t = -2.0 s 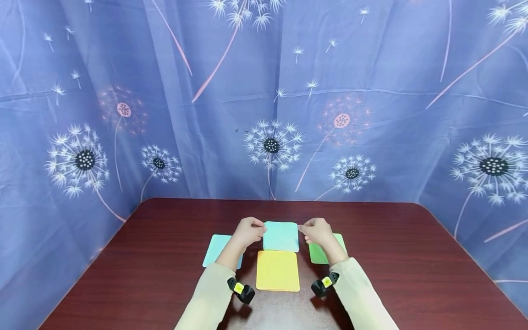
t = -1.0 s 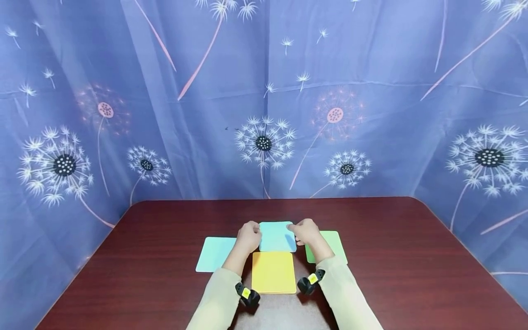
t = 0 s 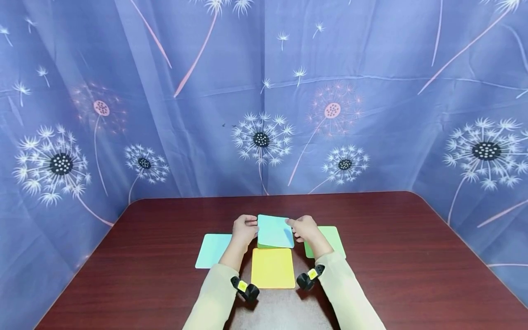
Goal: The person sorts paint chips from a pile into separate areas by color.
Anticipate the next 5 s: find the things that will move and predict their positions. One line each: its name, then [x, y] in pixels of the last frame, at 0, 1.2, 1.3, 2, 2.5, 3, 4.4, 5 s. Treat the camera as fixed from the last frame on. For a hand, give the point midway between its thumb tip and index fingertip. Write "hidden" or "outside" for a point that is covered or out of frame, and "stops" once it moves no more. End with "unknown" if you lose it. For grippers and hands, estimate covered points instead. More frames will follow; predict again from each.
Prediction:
light blue paint chip: [276, 231] [274, 225] [274, 224] [257, 218] [240, 221] [225, 230] [217, 248] [218, 248]
left hand: [261, 223] [259, 218] [258, 217] [243, 209] [225, 211] [211, 223] [204, 242] [204, 242]
right hand: [291, 224] [292, 224] [291, 223] [277, 218] [261, 222] [247, 229] [237, 244] [237, 245]

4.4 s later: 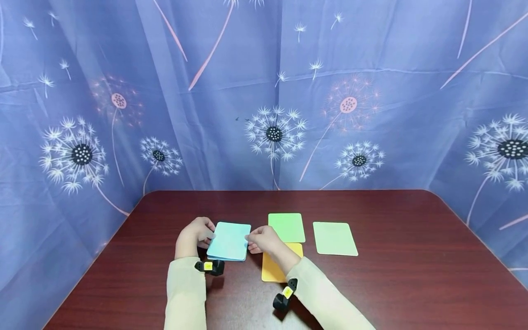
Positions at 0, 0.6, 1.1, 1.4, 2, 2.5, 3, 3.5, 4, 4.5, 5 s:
left hand: [216, 235] [215, 235] [216, 233] [219, 228] [226, 211] [241, 208] [257, 214] [265, 219] [271, 224] stops
right hand: [248, 239] [249, 239] [249, 238] [251, 234] [264, 219] [275, 213] [286, 214] [296, 221] stops

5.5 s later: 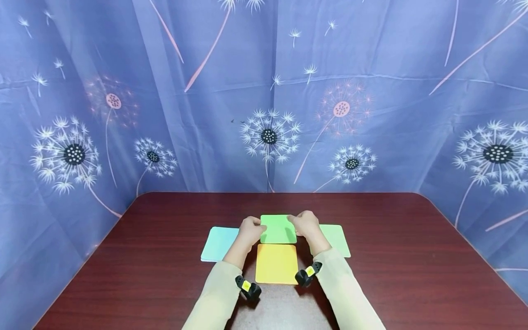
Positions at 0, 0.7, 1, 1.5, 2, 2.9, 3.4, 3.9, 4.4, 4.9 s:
green paint chip: [278, 229] [277, 227] [278, 226] [276, 220] [272, 217] [284, 215] [299, 222] [315, 226] [325, 230] [330, 232]
left hand: [266, 223] [263, 222] [264, 223] [264, 220] [261, 215] [272, 215] [285, 219] [299, 221] [308, 224] [313, 228]
right hand: [293, 222] [295, 221] [296, 221] [294, 215] [294, 211] [308, 209] [321, 214] [334, 220] [343, 225] [346, 230]

